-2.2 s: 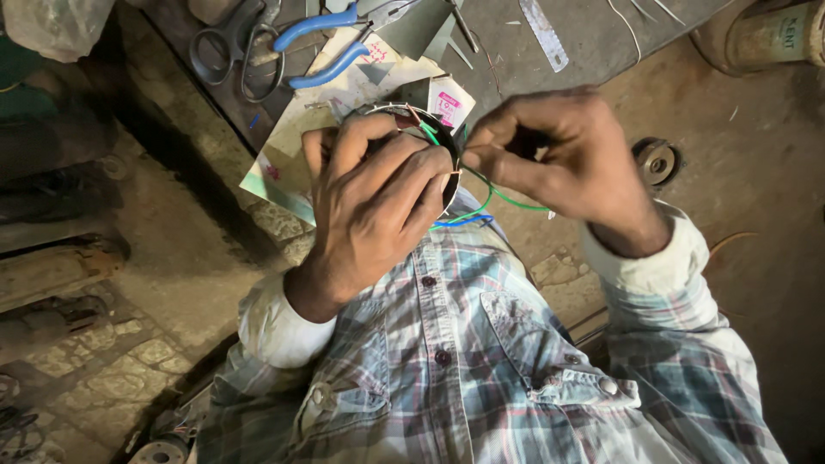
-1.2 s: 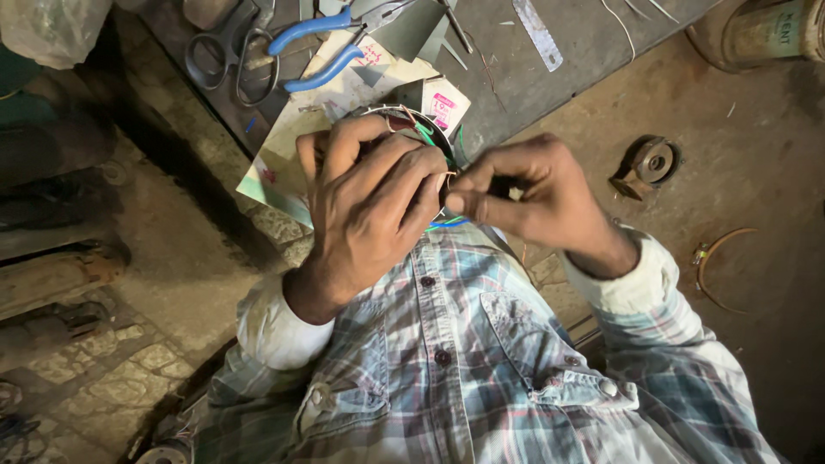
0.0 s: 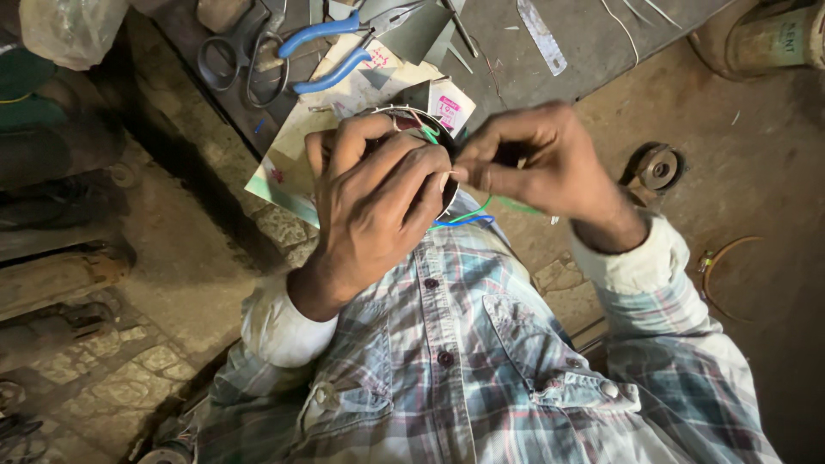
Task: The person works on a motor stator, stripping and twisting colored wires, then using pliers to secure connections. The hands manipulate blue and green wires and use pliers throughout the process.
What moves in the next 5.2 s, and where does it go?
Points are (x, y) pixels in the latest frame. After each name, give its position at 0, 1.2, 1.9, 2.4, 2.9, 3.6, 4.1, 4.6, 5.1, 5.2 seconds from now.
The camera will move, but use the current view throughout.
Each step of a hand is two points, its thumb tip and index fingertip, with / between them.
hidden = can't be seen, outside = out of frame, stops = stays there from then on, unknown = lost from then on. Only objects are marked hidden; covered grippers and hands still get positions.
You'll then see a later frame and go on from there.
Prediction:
right hand: (461, 173)/(463, 165) (462, 204)/(459, 183) (469, 212)/(470, 190) (467, 158)/(469, 153) (480, 200)/(476, 192) (466, 162)/(465, 153) (461, 198)/(457, 180) (454, 200)/(449, 169) (470, 171)/(472, 165) (469, 158)/(471, 155)

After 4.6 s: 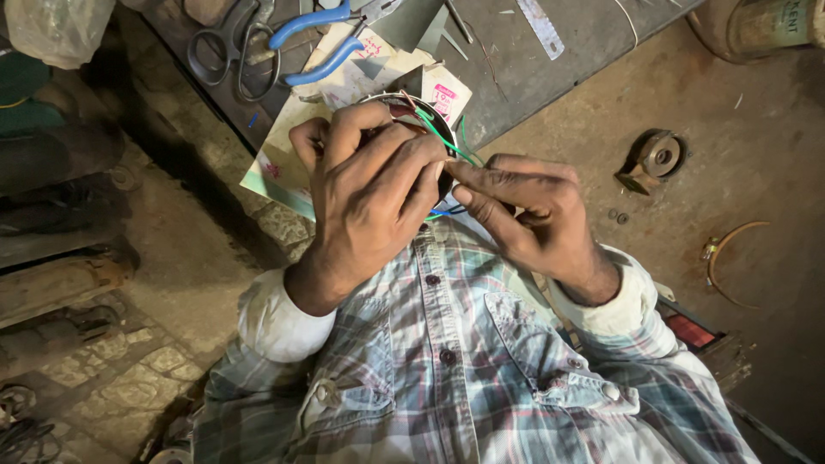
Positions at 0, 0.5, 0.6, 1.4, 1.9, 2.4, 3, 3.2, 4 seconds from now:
motor stator with blue and green wires: (397, 151) (398, 152) (399, 150) (399, 154) (398, 155) (390, 152) (267, 164) stops
left hand: (442, 159)/(438, 145) (447, 164)/(440, 150) (446, 167)/(441, 150) (446, 166)/(442, 152) (445, 166)/(441, 155) (444, 163)/(439, 145) (130, 60)/(109, 36) (120, 95)/(95, 72) (137, 214)/(113, 191)
right hand: (456, 194)/(452, 162) (474, 163)/(476, 158) (472, 150)/(475, 147) (475, 162)/(478, 159) (480, 199)/(477, 191) (714, 89)/(720, 107) (574, 45)/(581, 44) (564, 85)/(568, 86) (462, 129)/(465, 119)

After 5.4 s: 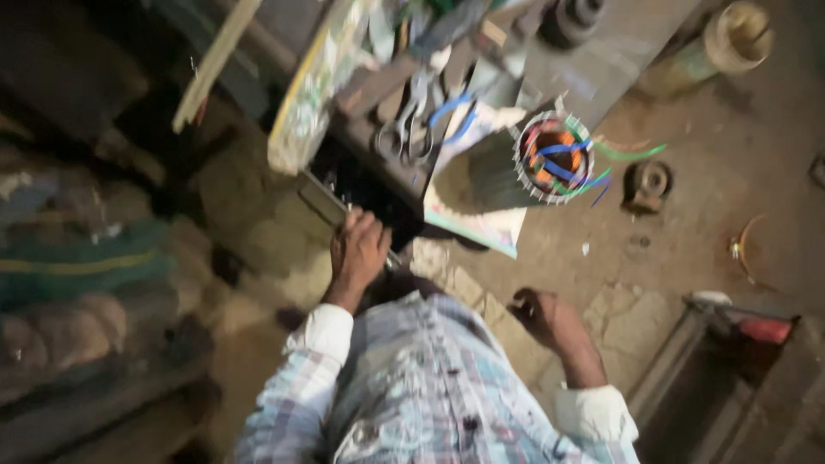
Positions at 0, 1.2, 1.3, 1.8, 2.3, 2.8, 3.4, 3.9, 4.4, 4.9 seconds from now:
blue-handled needle-nose pliers: (467, 103) (467, 103) (467, 103) (467, 103) (467, 103) (467, 103) (411, 139) (370, 89) (382, 273) (587, 251)
red-and-black combination pliers: hidden (342, 272) (366, 287) (555, 278) (702, 194) (747, 167) (785, 158) (818, 130) (768, 69) (746, 32)
metal tool drawer: (355, 200) (504, 210) stops
left hand: (396, 224)/(386, 228) (329, 285)/(322, 275) (355, 302)/(346, 295) (518, 305)/(515, 285) (597, 233)/(612, 215) (443, 77)/(444, 55) (420, 151)/(407, 101) (372, 94)/(350, 94) (392, 283)/(380, 273) (656, 252)/(634, 221)
right hand: (510, 309)/(517, 300) (486, 340)/(487, 317) (484, 356)/(483, 304) (576, 307)/(543, 257) (712, 208)/(666, 206) (748, 181)/(692, 168) (785, 159)/(749, 151) (810, 134)/(778, 118) (780, 74)/(731, 73) (750, 40)/(721, 49)

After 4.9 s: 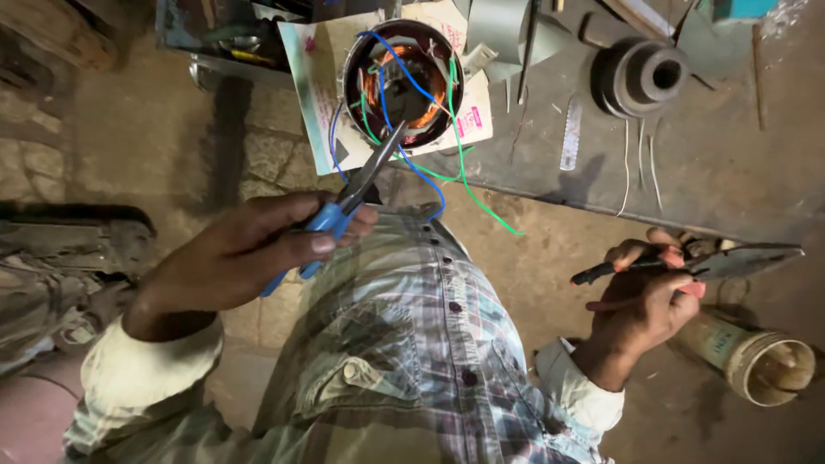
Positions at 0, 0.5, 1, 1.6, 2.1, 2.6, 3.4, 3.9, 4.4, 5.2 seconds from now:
blue-handled needle-nose pliers: (338, 213) (400, 213) (404, 226) (436, 225) (444, 223) (452, 244) (445, 241) (365, 280) (423, 54) (505, 106)
red-and-black combination pliers: (690, 268) (671, 272) (657, 260) (639, 246) (630, 232) (595, 211) (593, 232) (696, 275) (604, 356) (559, 283)
motor stator with blue and green wires: (402, 85) (402, 85) (402, 85) (402, 85) (402, 85) (402, 85) (402, 85) (402, 85) (402, 85) (466, 208)
left hand: (330, 240)/(368, 218) (393, 247)/(424, 228) (394, 265)/(424, 239) (436, 267)/(450, 243) (443, 258)/(453, 254) (457, 282)/(438, 266) (441, 275)/(435, 263) (346, 319)/(342, 298) (438, 175)/(473, 120) (511, 173)/(533, 159)
right hand: (683, 277)/(660, 259) (657, 271)/(643, 254) (636, 265)/(624, 238) (603, 258)/(614, 209) (599, 246)/(640, 166) (609, 234)/(633, 151) (591, 276)/(563, 261) (662, 309)/(663, 268) (581, 382)/(568, 334) (528, 313)/(544, 289)

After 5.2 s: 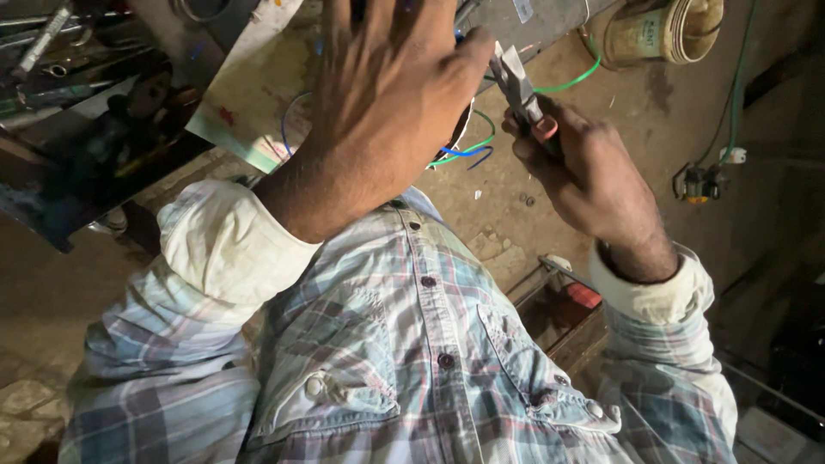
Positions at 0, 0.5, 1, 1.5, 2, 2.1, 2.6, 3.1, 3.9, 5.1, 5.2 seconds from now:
blue-handled needle-nose pliers: (415, 15) (413, 8) (416, 5) (451, 6) (444, 15) (442, 15) (437, 2) (441, 4) (436, 1) outside outside
red-and-black combination pliers: (528, 108) (526, 101) (526, 104) (519, 93) (529, 108) (531, 105) (529, 94) (532, 91) (516, 101) (516, 85) (512, 86)
motor stator with blue and green wires: (419, 110) (418, 102) (418, 100) (413, 101) (408, 106) (409, 102) (411, 93) (412, 95) (410, 97) (400, 99) (399, 99)
left hand: (453, 63)/(460, 39) (447, 55)/(441, 46) (453, 60)/(445, 48) (450, 59)/(444, 50) (432, 91)/(440, 73) (435, 95)/(448, 70) (429, 83)/(443, 64) (436, 87)/(448, 62) (441, 80)/(440, 63) stops
right hand: (523, 146)/(521, 121) (516, 134)/(525, 92) (515, 134)/(525, 91) (513, 126)/(519, 121) (544, 137)/(543, 62) (552, 130)/(547, 53) (550, 96)/(549, 30) (552, 103)/(544, 27) (543, 118)/(537, 48) (537, 82)/(559, 19) (534, 89)/(545, 33)

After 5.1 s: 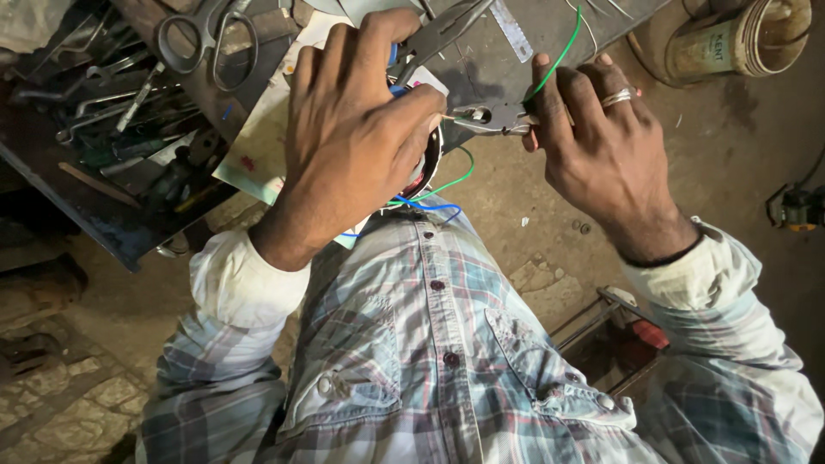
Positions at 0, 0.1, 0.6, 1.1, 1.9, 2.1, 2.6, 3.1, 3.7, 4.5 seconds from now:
blue-handled needle-nose pliers: (410, 57) (408, 56) (404, 54) outside (410, 263) (422, 251) (418, 240) (428, 204) (429, 194) (428, 196)
red-and-black combination pliers: (513, 121) (512, 121) (529, 149) (550, 151) (576, 141) (578, 140) (572, 144) (557, 150) (532, 148) (498, 119)
motor stator with blue and green wires: (384, 147) (383, 147) (379, 142) (379, 130) stops
left hand: (429, 126)/(423, 113) (427, 125)/(424, 115) (431, 123)/(424, 110) (357, 63)/outside (434, 311)/(426, 252) (443, 301)/(438, 248) (433, 300)/(417, 237) (443, 260)/(439, 213) (449, 243)/(418, 207) (445, 245)/(417, 195)
right hand: (536, 115)/(546, 57) (536, 122)/(539, 70) (524, 177)/(509, 168) (547, 172)/(535, 139) (570, 163)/(559, 150) (575, 162)/(559, 143) (570, 173)/(544, 160) (550, 176)/(530, 158) (527, 170)/(510, 138) (529, 121)/(513, 66)

